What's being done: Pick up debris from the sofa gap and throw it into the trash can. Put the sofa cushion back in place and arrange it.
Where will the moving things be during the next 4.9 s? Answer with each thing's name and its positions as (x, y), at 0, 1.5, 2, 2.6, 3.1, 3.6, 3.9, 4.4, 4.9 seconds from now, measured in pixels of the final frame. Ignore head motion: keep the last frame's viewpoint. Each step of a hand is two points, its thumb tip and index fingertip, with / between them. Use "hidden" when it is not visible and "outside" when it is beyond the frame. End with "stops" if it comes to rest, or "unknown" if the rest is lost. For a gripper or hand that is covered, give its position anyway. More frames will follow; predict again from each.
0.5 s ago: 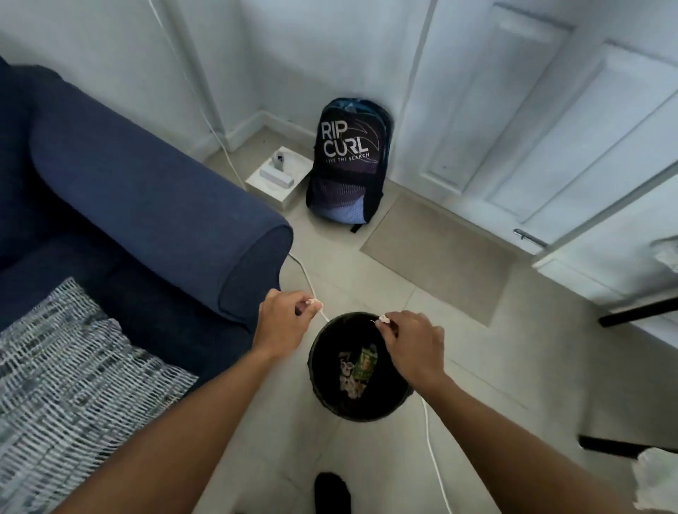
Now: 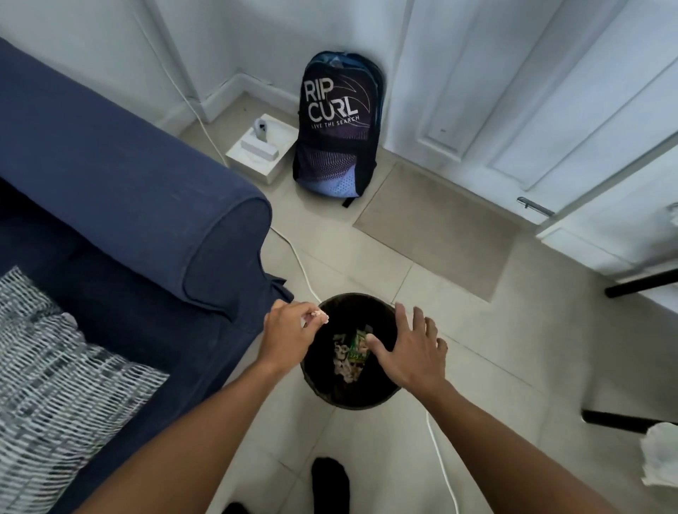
black and white patterned cushion: (51, 394) (51, 394) (51, 394) (51, 394) (51, 394) (51, 394) (51, 394) (40, 415) outside
left hand: (324, 315)/(324, 317) (201, 96)/(138, 10) unknown
right hand: (368, 333)/(400, 302) (326, 69)/(392, 13) unknown

